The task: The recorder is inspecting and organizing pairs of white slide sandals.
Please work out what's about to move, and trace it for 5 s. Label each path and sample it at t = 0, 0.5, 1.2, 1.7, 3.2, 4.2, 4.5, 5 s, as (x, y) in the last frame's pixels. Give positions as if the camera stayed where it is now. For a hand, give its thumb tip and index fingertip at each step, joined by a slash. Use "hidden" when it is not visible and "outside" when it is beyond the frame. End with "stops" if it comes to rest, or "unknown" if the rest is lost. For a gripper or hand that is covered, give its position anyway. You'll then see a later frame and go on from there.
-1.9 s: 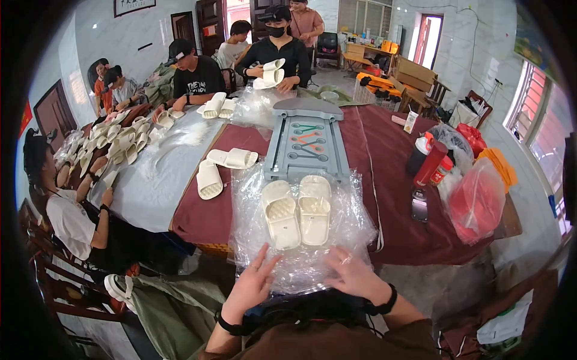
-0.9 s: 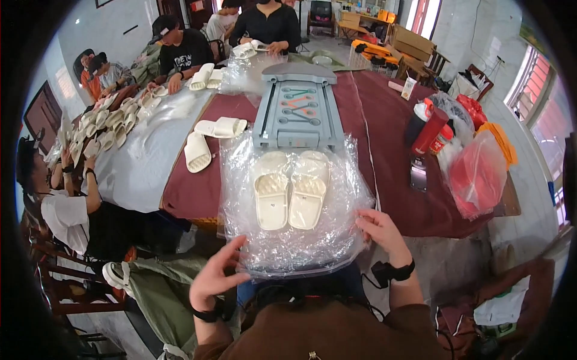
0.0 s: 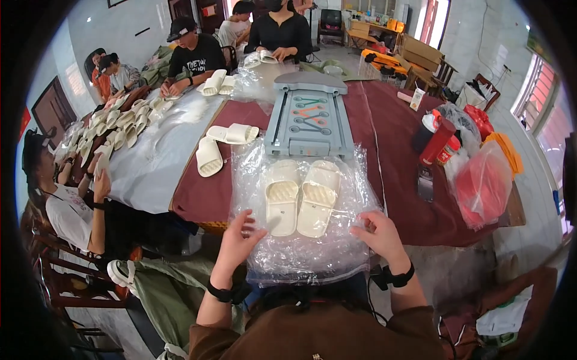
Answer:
pair of white slide sandals: (301, 198) (299, 199) (300, 196) (306, 183) (296, 198) (281, 195) (280, 213) (181, 235)
clear plastic bag: (305, 214) (304, 214) (305, 207) (309, 194) (301, 213) (289, 210) (288, 229) (189, 245)
left hand: (262, 232)/(251, 214) (263, 247)/(256, 232) (255, 228)/(250, 202) (245, 179)/(245, 176) (271, 216)/(282, 214) (257, 227)/(268, 219) (257, 241)/(266, 234) (164, 287)/(165, 272)
right hand: (351, 231)/(359, 219) (350, 241)/(350, 228) (371, 221)/(363, 193) (376, 160)/(378, 152) (328, 222)/(331, 195) (319, 212)/(322, 195) (308, 229)/(318, 203) (304, 233)/(314, 202)

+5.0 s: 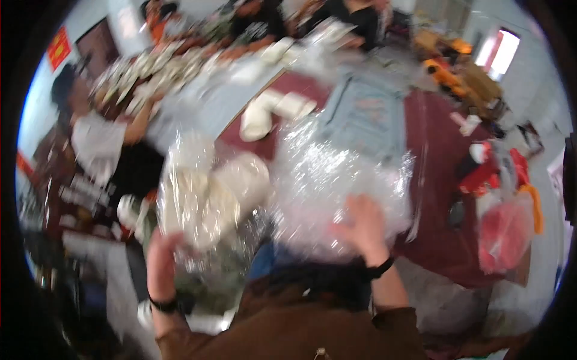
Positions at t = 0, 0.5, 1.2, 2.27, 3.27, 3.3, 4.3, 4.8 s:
pair of white slide sandals: (212, 193) (188, 256) (200, 254) hidden hidden hidden hidden hidden
clear plastic bag: (215, 205) (188, 258) (200, 256) hidden hidden hidden hidden hidden
pair of white slide sandals: (272, 111) (272, 111) (272, 111) (272, 111) (280, 111) (281, 112) (347, 145) (370, 176)
left hand: (175, 241)/(179, 227) (182, 259)/(177, 256) (220, 268)/(207, 267) (223, 226)/(216, 230) (283, 125)/(275, 112) (282, 125)/(274, 114) (327, 136)/(331, 134) (349, 167)/(347, 172)
right hand: (333, 224)/(352, 196) (336, 226)/(354, 199) (333, 227)/(352, 200) (333, 227)/(351, 201) (329, 227)/(347, 206) (329, 227)/(347, 206) (334, 221)/(355, 191) (391, 185)/(383, 178)

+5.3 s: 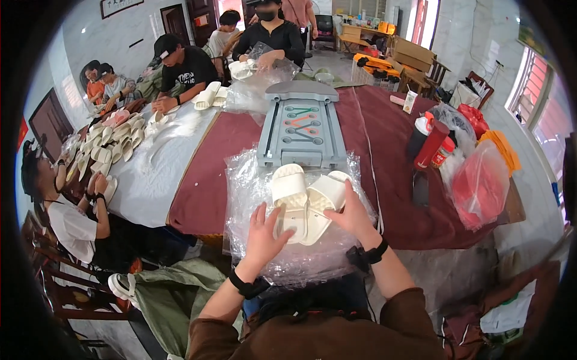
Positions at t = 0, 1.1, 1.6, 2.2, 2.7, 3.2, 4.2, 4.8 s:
pair of white slide sandals: (307, 203) (303, 202) (302, 198) (305, 199) (363, 232) (315, 261) (328, 233) (285, 193)
clear plastic bag: hidden hidden hidden hidden (285, 221) (298, 212) (330, 231) (298, 218)
left hand: (290, 230)/(277, 209) (301, 250)/(295, 221) (303, 252)/(294, 222) (262, 236)/(267, 225) (281, 207)/(279, 203) (280, 207)/(285, 187) (344, 258)/(360, 241) (319, 280)/(326, 263)
right hand: (328, 209)/(345, 178) (318, 196)/(321, 182) (300, 201)/(310, 197) (312, 196)/(320, 201) (361, 231)/(355, 224) (325, 254)/(316, 249) (331, 242)/(334, 242) (284, 190)/(293, 190)

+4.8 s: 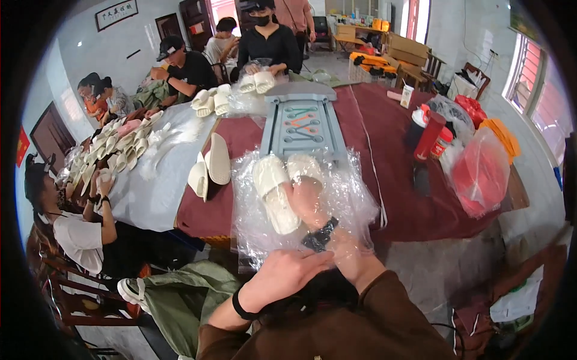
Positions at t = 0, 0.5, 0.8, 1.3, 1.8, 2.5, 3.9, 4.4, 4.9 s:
pair of white slide sandals: (288, 191) (284, 198) (284, 198) (284, 198) (284, 198) (285, 200) (281, 201) (285, 199) (290, 193)
clear plastic bag: (302, 211) (299, 215) (298, 216) (300, 218) (298, 217) (299, 217) (290, 206) (296, 213) (296, 210)
left hand: (325, 271)/(331, 254) (276, 237)/(258, 220) (279, 248)/(261, 227) (261, 247)/(253, 230) (261, 241)/(257, 231) (260, 243)/(255, 231) (239, 206)/(239, 202) (262, 226)/(257, 226) (266, 227)/(277, 224)
right hand: (288, 188)/(296, 187) (356, 303)/(332, 293) (341, 232)/(337, 208) (354, 241)/(346, 225) (337, 230)/(345, 211) (347, 221)/(347, 213) (339, 179)/(343, 176) (332, 217)/(334, 204) (327, 219)/(325, 195)

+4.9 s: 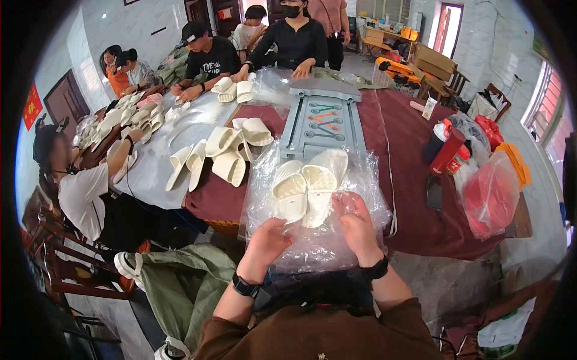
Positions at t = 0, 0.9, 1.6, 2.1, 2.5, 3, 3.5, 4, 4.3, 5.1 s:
pair of white slide sandals: (308, 187) (284, 212) (170, 278) (188, 274) (199, 286) hidden hidden hidden hidden hidden
clear plastic bag: (311, 205) (293, 227) (171, 281) (189, 277) (199, 288) hidden hidden hidden hidden hidden
pair of white slide sandals: hidden (184, 159) (184, 159) (184, 159) (184, 159) (184, 159) (184, 159) (189, 154) (176, 132) (331, 181)
left hand: (279, 218)/(289, 216) (259, 239)/(269, 234) (164, 294)/(155, 284) (192, 288)/(189, 287) (216, 296)/(213, 297) (199, 274)/(195, 276) (210, 173)/(198, 168) (172, 152)/(177, 152) (157, 135)/(162, 130) (300, 146)/(310, 147)
right hand: (340, 218)/(342, 194) (326, 233)/(338, 210) (323, 238)/(336, 214) (324, 237)/(337, 213) (324, 237)/(337, 214) (322, 238)/(336, 215) stops

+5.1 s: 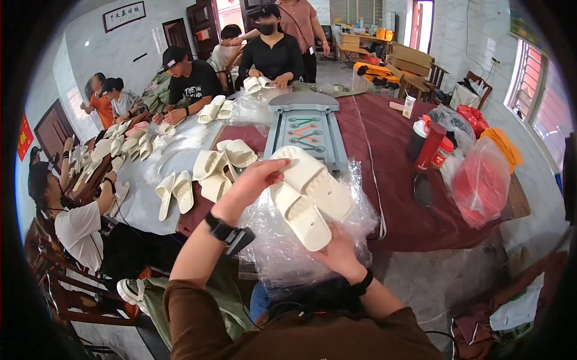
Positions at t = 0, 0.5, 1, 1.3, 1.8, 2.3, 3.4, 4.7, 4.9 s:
pair of white slide sandals: (308, 193) (307, 203) (302, 208) (300, 209) (302, 209) (363, 205) (336, 253) (332, 237) (335, 236)
clear plastic bag: hidden hidden hidden hidden hidden (293, 221) (303, 222) (304, 222) (307, 224)
left hand: (278, 163)/(289, 162) (296, 222)/(291, 194) (275, 217)/(273, 195) (280, 217)/(275, 196) (294, 225)/(274, 203) (313, 259)/(316, 234) (297, 248)/(296, 232) (291, 208)/(295, 201) (297, 213)/(303, 203)
right hand: (310, 252)/(322, 224) (331, 246)/(332, 225) (339, 227)/(335, 205) (321, 236)/(322, 219) (301, 206)/(312, 212) (371, 199)/(358, 197) (352, 245)/(343, 243) (345, 228)/(355, 236) (345, 228)/(355, 235)

